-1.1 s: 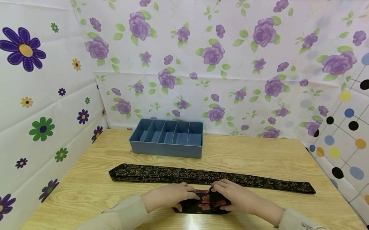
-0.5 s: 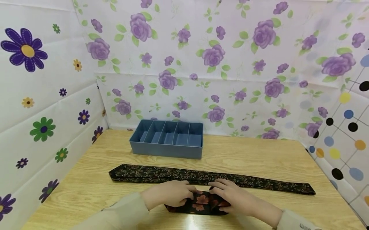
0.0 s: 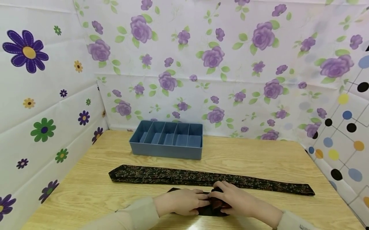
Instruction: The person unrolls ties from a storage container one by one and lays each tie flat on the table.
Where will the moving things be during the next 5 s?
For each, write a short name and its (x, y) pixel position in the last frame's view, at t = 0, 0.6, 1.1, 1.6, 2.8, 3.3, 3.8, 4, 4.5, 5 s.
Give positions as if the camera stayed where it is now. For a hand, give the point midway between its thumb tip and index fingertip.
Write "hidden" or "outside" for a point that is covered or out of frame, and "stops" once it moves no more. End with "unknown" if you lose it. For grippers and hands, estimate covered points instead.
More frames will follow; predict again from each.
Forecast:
dark tie with orange flowers: (210, 206) (211, 206) (213, 206) (213, 206) (215, 205) (215, 205) (215, 205) (215, 205) (208, 202) (204, 201)
right hand: (210, 201) (213, 201) (217, 202) (221, 205) (229, 204) (232, 205) (235, 205) (235, 205) (229, 201) (224, 198)

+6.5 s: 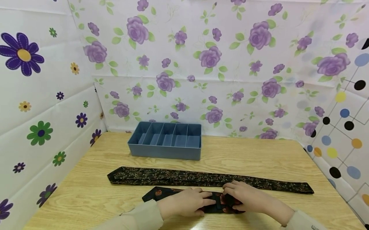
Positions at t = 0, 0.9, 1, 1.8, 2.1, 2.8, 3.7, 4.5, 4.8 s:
right hand: (224, 200) (228, 200) (228, 200) (233, 200) (235, 201) (238, 202) (244, 203) (247, 203) (244, 202)

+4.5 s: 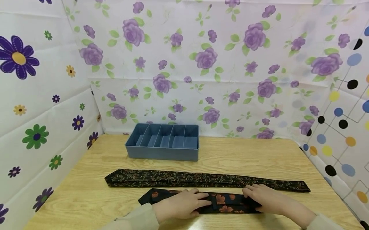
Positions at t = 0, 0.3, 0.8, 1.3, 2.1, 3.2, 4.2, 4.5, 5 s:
dark tie with orange flowers: (214, 203) (210, 203) (202, 203) (200, 202) (207, 203) (222, 202) (218, 202) stops
left hand: (203, 208) (199, 208) (191, 208) (189, 207) (200, 201) (212, 210) (208, 210) stops
right hand: (245, 203) (242, 202) (239, 202) (235, 200) (237, 200) (240, 201) (242, 201) stops

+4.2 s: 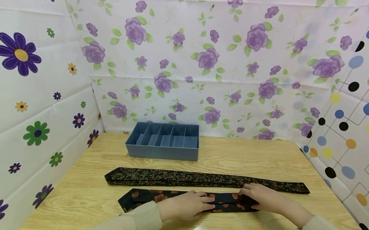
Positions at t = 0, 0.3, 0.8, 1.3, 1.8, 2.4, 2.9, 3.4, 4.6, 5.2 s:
dark tie with orange flowers: (217, 202) (217, 202) (215, 202) (214, 202) (213, 202) (213, 202) (173, 194) (173, 195) (162, 195) (165, 195)
left hand: (207, 209) (207, 209) (205, 209) (203, 208) (202, 208) (203, 207) (215, 207) (214, 207) (200, 207) (208, 208)
right hand: (241, 201) (243, 202) (243, 201) (246, 203) (246, 203) (251, 203) (252, 203) (253, 202) (243, 204) (244, 204)

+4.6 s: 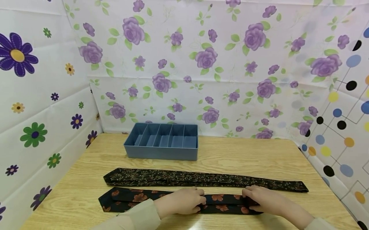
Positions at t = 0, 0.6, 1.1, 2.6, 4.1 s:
dark tie with orange flowers: (161, 195) (164, 195) (167, 195) stops
left hand: (200, 207) (207, 208) (208, 209) (213, 209) (208, 209)
right hand: (243, 203) (243, 204) (249, 204) (259, 205) (264, 205)

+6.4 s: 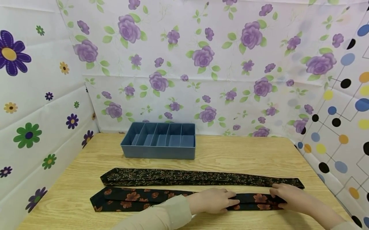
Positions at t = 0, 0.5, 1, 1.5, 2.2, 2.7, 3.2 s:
left hand: (230, 206) (230, 207) (230, 206) (230, 206) (253, 206) (253, 207) (250, 208)
right hand: (271, 203) (276, 204) (280, 203) (286, 204) (290, 202) (290, 199) (292, 206)

